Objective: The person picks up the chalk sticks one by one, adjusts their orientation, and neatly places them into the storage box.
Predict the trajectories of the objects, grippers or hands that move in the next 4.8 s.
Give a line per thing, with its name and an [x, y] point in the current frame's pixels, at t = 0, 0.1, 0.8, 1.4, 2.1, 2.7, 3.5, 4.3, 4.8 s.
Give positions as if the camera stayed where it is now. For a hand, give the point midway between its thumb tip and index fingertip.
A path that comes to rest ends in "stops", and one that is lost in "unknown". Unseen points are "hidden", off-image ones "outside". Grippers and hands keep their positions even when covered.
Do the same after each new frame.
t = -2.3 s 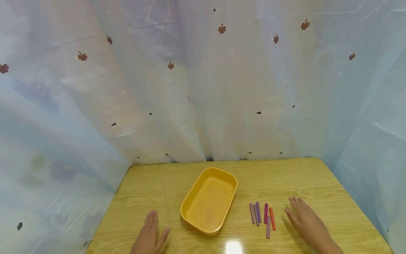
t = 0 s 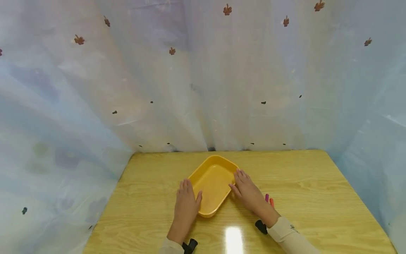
left hand: [192, 187] [192, 186] [193, 183] [194, 179] [196, 175] [199, 175] [197, 173] [190, 173] [187, 188]
right hand: [231, 181] [231, 181] [231, 189] [229, 199] [228, 207] [226, 216] [226, 216] [248, 206] [276, 204]

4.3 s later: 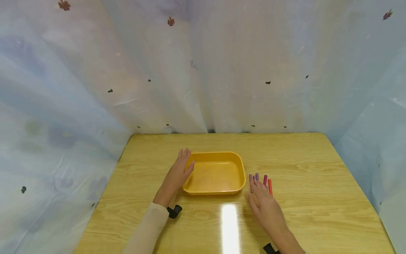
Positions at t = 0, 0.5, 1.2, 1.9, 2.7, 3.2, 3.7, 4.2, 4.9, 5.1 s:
red-orange chalk stick: [270, 188] [270, 188] [270, 188] [270, 188] [271, 188] [269, 188] [269, 187] [269, 187] [276, 181] [277, 179]
left hand: [190, 157] [187, 172] [188, 179] [188, 180] unknown
right hand: [248, 190] [275, 188] [275, 192] [270, 189] [269, 189] [268, 187] [267, 187] [267, 186] [274, 179] [276, 178]

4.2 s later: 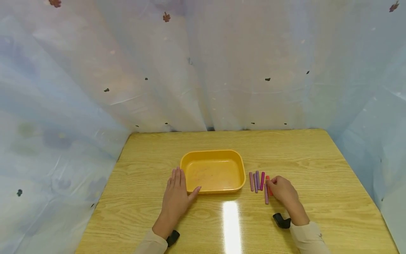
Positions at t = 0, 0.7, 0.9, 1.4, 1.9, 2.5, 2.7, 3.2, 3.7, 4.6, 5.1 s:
red-orange chalk stick: [270, 186] [277, 179] [278, 178] [270, 177] [263, 174] [243, 172] [235, 172] [221, 168] [212, 169] [209, 173] [209, 173]
right hand: [268, 185] [274, 178] [277, 176] [268, 176] [261, 173] [240, 170] [232, 171] [217, 166] [208, 167] [205, 171] [205, 171]

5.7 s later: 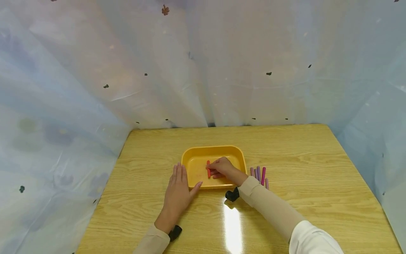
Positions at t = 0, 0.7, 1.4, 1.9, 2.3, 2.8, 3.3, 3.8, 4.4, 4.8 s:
right hand: [205, 168] [204, 169] [205, 168] [206, 168] [211, 160] [236, 163] [261, 169] [268, 181] [266, 188] [265, 191]

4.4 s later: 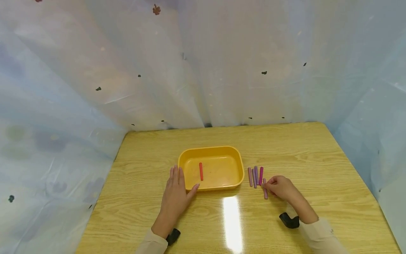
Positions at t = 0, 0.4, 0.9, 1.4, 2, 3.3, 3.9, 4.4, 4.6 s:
light pink-purple chalk stick: [265, 189] [265, 189] [265, 189] [268, 188] [267, 184] [258, 172] [246, 167] [233, 167] [228, 168]
right hand: [264, 188] [263, 191] [263, 192] [265, 190] [265, 183] [255, 173] [243, 168] [230, 169] [226, 170]

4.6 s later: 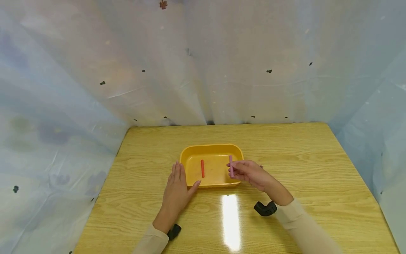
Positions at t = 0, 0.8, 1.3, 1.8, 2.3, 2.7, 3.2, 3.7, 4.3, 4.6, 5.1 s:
light pink-purple chalk stick: [232, 166] [216, 164] [213, 164] [211, 165] [210, 166] [211, 167] [210, 167] [210, 167] [209, 168] [209, 168] [205, 169]
right hand: [228, 167] [213, 165] [209, 165] [207, 166] [207, 166] stops

